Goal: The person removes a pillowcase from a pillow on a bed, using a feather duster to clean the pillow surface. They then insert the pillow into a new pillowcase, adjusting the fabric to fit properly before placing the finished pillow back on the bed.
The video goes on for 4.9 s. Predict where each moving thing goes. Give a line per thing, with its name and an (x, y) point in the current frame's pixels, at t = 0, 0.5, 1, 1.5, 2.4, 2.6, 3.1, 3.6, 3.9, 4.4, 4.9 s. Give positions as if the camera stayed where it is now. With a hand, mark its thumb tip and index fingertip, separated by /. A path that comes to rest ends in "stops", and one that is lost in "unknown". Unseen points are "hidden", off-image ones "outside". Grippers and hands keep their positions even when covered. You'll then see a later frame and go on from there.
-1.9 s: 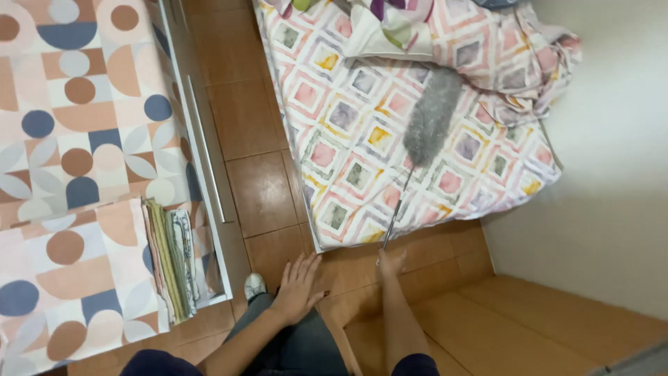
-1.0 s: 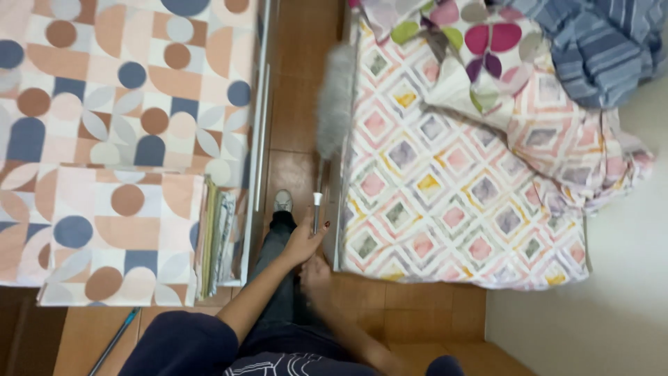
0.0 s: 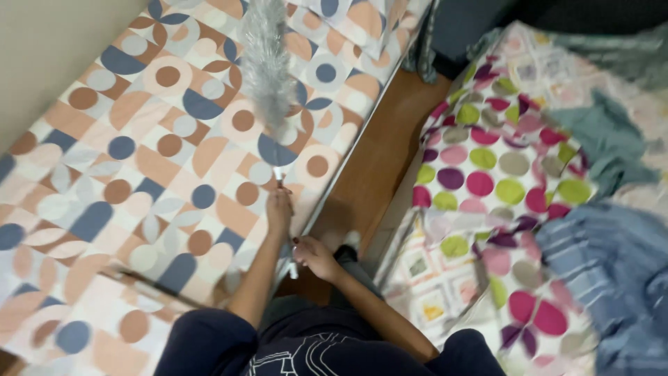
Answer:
gray feather duster: (268, 78) (283, 58) (292, 22) (280, 34) stops
geometric-patterned pillow: (350, 16) (350, 16) (350, 16) (350, 16) outside outside outside outside outside stops
gray-green leaf-patterned curtain: (426, 42) (426, 42) (426, 42) (426, 42) (426, 42) (426, 42) (426, 42) (426, 42) (426, 42) (426, 42) outside
left hand: (280, 189)/(289, 194) (314, 119)/(317, 124) (343, 76)/(321, 81) (383, 19)/(360, 29) outside outside (383, 84)/(371, 96) (371, 115)/(349, 129) (352, 108)/(340, 116) outside outside
right hand: (299, 248)/(292, 243) (384, 135)/(375, 145) (418, 37)/(415, 48) outside outside outside outside outside/(434, 8) (445, 17)/(440, 28) outside outside

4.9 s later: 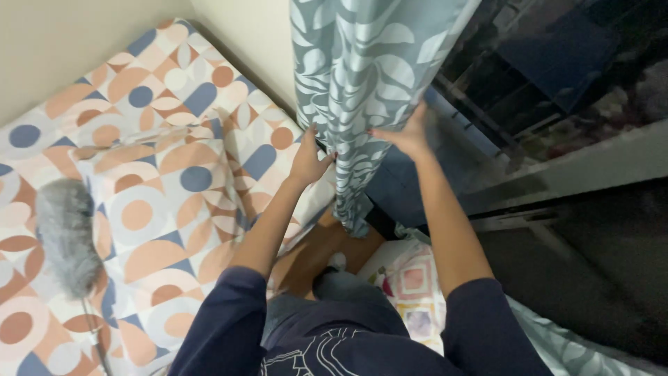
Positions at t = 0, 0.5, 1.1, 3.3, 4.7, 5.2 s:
gray-green leaf-patterned curtain: (360, 84) (363, 63) (391, 56) outside (305, 105) (305, 105)
left hand: (335, 156)/(312, 121) (341, 162)/(331, 165) (312, 106)/(321, 110) (341, 34)/outside (346, 215)/(315, 185) (333, 221)/(314, 199)
right hand: (373, 132)/(413, 93) (368, 91)/(368, 89) (350, 70)/(350, 74) unknown

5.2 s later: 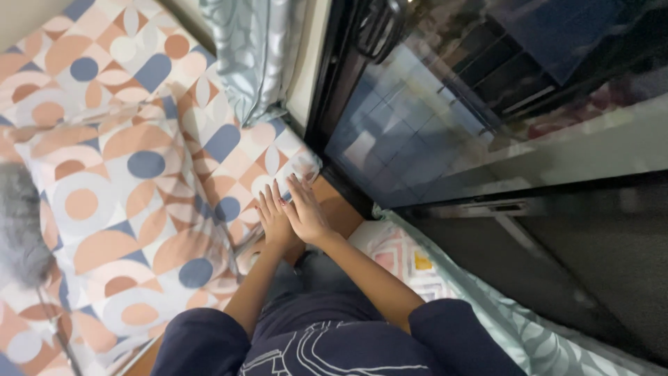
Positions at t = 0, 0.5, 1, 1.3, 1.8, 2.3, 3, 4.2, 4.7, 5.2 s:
gray feather duster: (18, 236) (18, 236) (18, 236) (18, 236) (18, 236) outside outside (112, 310) (98, 320) (135, 298)
geometric-patterned pillow: (125, 219) (125, 219) (125, 219) (157, 212) (169, 205) (193, 187) stops
left hand: (298, 205)/(276, 184) (210, 278)/(168, 254) (183, 311)/(131, 301) (170, 316)/(140, 312) (126, 336)/(78, 340) (135, 324)/(116, 323) (126, 317)/(138, 312) (176, 342)/(197, 323) (194, 348)/(214, 327) (190, 352)/(210, 337)
right hand: (284, 203)/(289, 178) (213, 253)/(219, 235) (231, 291)/(241, 263) (240, 284)/(248, 256) (241, 285)/(254, 257) (221, 298)/(242, 269) (121, 285)/(131, 258) (257, 274)/(245, 273) (237, 278)/(229, 282) (267, 280)/(255, 274)

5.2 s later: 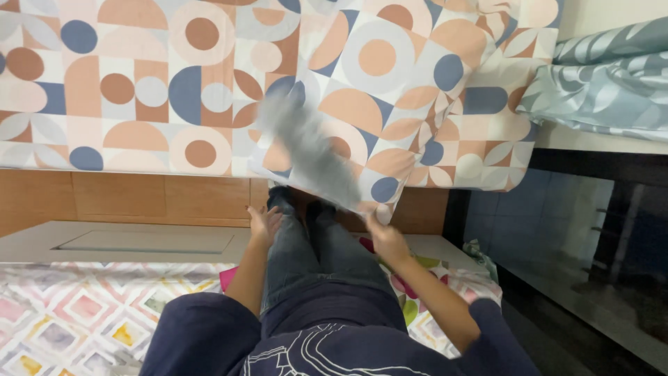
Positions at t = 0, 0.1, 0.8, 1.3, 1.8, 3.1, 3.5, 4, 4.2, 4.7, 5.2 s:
gray feather duster: (315, 159) (299, 236) (300, 163) (301, 240) (481, 99) (515, 34) (449, 105) (331, 179) (388, 89) (490, 69) (302, 204)
geometric-patterned pillow: (376, 89) (376, 89) (376, 89) (376, 89) (376, 89) (338, 121) (329, 128) (331, 127) (331, 131) (332, 129) (341, 123)
left hand: (247, 207)/(262, 208) (242, 212)/(255, 217) (240, 190)/(246, 192) (223, 194)/(230, 196) (268, 171)/(266, 177) (278, 197)/(298, 184) (272, 207)/(292, 199) (286, 228)/(291, 229) (292, 219)/(271, 215) (332, 197)/(294, 190) (334, 206)/(295, 191)
right hand: (375, 228)/(368, 213) (370, 250)/(358, 234) (380, 213)/(367, 197) (362, 264)/(355, 247) (445, 213)/(445, 211) (492, 144)/(485, 141) (475, 192)/(468, 193) (422, 206)/(417, 205) (435, 168)/(430, 167) (488, 149)/(482, 157) (390, 198)/(383, 196)

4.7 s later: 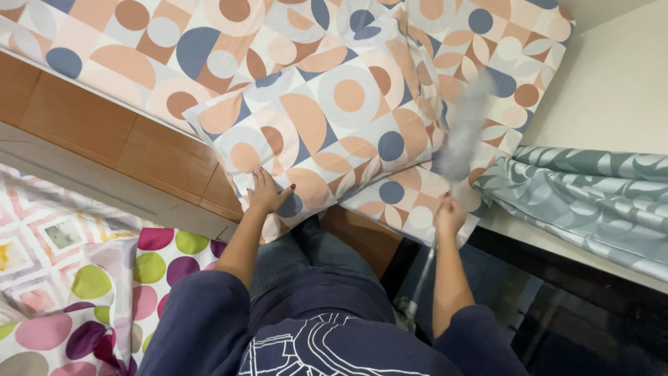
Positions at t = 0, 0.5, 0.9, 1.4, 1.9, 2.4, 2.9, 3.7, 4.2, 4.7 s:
gray feather duster: (463, 134) (269, 181) (476, 106) (324, 119) (262, 168) (455, 107) (403, 141) (472, 129) (446, 122) (215, 238)
geometric-patterned pillow: (318, 127) (328, 125) (334, 126) (344, 127) (342, 127) (324, 126) (318, 120) (323, 122) (315, 124) (323, 128)
left hand: (295, 188)/(260, 168) (293, 198)/(261, 169) (289, 209)/(269, 212) (282, 223)/(281, 231) (286, 230)/(281, 230) (272, 216)/(278, 219) (251, 191)/(273, 186) (225, 190)/(244, 180) (233, 212)/(247, 213) (247, 227)/(251, 233)
right hand: (439, 198)/(433, 202) (347, 207)/(342, 204) (448, 163)/(445, 162) (381, 184)/(379, 182) (332, 219)/(329, 216) (428, 183)/(425, 183) (424, 225)/(422, 224) (439, 211)/(437, 208) (431, 197)/(425, 199) (301, 238)/(299, 236)

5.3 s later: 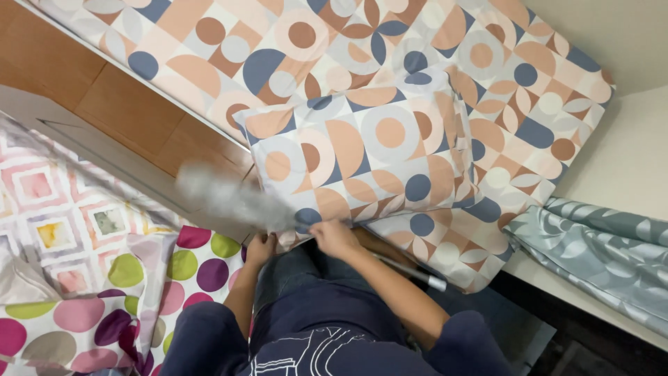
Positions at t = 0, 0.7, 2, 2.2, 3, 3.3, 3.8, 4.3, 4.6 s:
gray feather duster: (242, 204) (293, 221) (536, 166) (624, 123) (433, 105) (355, 139) (399, 113) (318, 115) (282, 201)
geometric-patterned pillow: (357, 155) (356, 152) (365, 179) (396, 206) (379, 128) (379, 131) (363, 136) (370, 138) (370, 138)
left hand: (275, 234)/(270, 231) (280, 235)/(274, 239) (308, 219)/(313, 240) (272, 196)/(296, 202) (290, 192)/(289, 191) (282, 210)/(282, 213) (267, 224)/(275, 229) (246, 254)/(254, 252) (258, 234)/(269, 234)
right hand: (321, 227)/(317, 227) (365, 255)/(362, 252) (486, 191)/(481, 188) (533, 177)/(527, 171) (433, 190)/(433, 180) (380, 238)/(377, 231) (388, 228)/(385, 221) (383, 216)/(377, 207) (353, 236)/(340, 223)

